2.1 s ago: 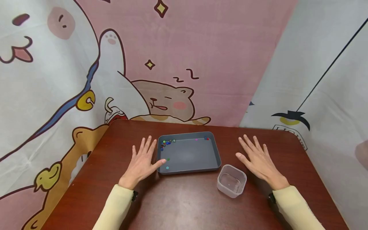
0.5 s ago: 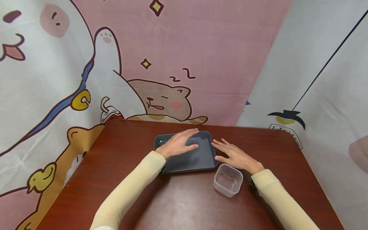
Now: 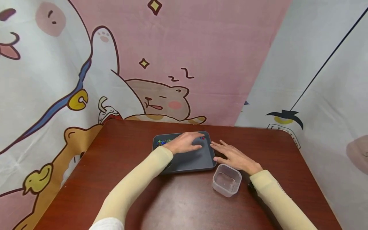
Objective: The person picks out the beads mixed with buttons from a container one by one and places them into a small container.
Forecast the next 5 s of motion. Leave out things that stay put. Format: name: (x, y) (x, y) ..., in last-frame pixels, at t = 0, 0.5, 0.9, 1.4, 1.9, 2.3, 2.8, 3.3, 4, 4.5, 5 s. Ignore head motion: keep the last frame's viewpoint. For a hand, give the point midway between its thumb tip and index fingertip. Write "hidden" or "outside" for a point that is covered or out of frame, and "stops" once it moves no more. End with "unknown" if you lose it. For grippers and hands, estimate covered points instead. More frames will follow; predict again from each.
blue glass bead: (201, 138) (201, 138) (201, 138) (201, 138) (201, 141) (201, 142) (200, 141) (203, 142) (217, 163) (225, 177) (229, 183)
left hand: (207, 141) (207, 140) (208, 139) (207, 140) (207, 142) (206, 143) (205, 141) (208, 144) (222, 164) (230, 179) (233, 184)

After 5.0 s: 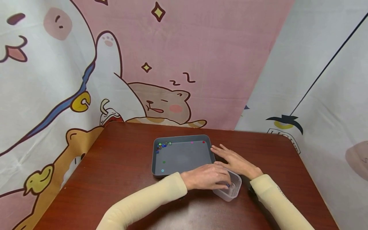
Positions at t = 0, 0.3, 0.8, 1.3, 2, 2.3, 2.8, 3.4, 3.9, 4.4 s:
blue glass bead: (229, 186) (228, 186) (219, 179) stops
left hand: (233, 188) (233, 188) (225, 176) (198, 157) (178, 146) stops

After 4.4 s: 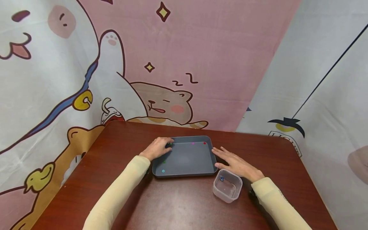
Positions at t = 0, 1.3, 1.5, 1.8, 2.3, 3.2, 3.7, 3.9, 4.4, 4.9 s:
green glass bead: (171, 144) (173, 146) (175, 146) (181, 147) (196, 155) (225, 179) (227, 186) (228, 187) (223, 183) (219, 180)
left hand: (177, 146) (178, 146) (180, 147) (185, 149) (200, 157) (229, 181) (232, 187) (232, 188) (227, 181) (185, 155)

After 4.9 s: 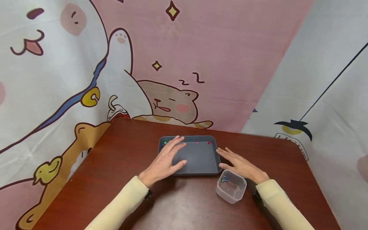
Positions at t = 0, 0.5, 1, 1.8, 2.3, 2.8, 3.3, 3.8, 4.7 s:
left hand: (190, 154) (168, 155) unknown
right hand: (223, 159) (223, 159) (226, 152) (193, 132) (173, 131) (168, 143) (168, 148) (167, 151) (168, 146)

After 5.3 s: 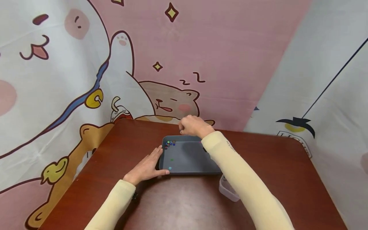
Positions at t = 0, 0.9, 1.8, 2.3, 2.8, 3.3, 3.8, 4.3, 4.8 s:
blue glass bead: (181, 131) (221, 141) (235, 176) (235, 182) (233, 179) stops
right hand: (187, 133) (224, 144) (239, 178) (238, 184) (244, 169) (237, 157) (226, 157) (226, 159) unknown

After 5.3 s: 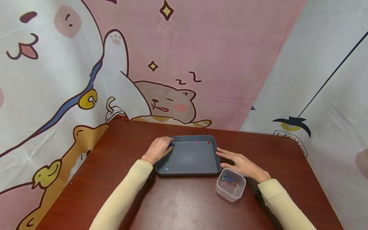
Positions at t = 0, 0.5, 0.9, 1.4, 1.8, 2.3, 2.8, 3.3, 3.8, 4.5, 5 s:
dark glass bead: hidden hidden (172, 146) (174, 146) (175, 145) (181, 145) (190, 148) (204, 157) (220, 171) (228, 183) (227, 185)
left hand: (177, 144) (176, 144) (178, 147) (178, 148) (179, 147) (186, 146) (194, 149) (208, 158) (225, 172) (233, 185) (232, 184)

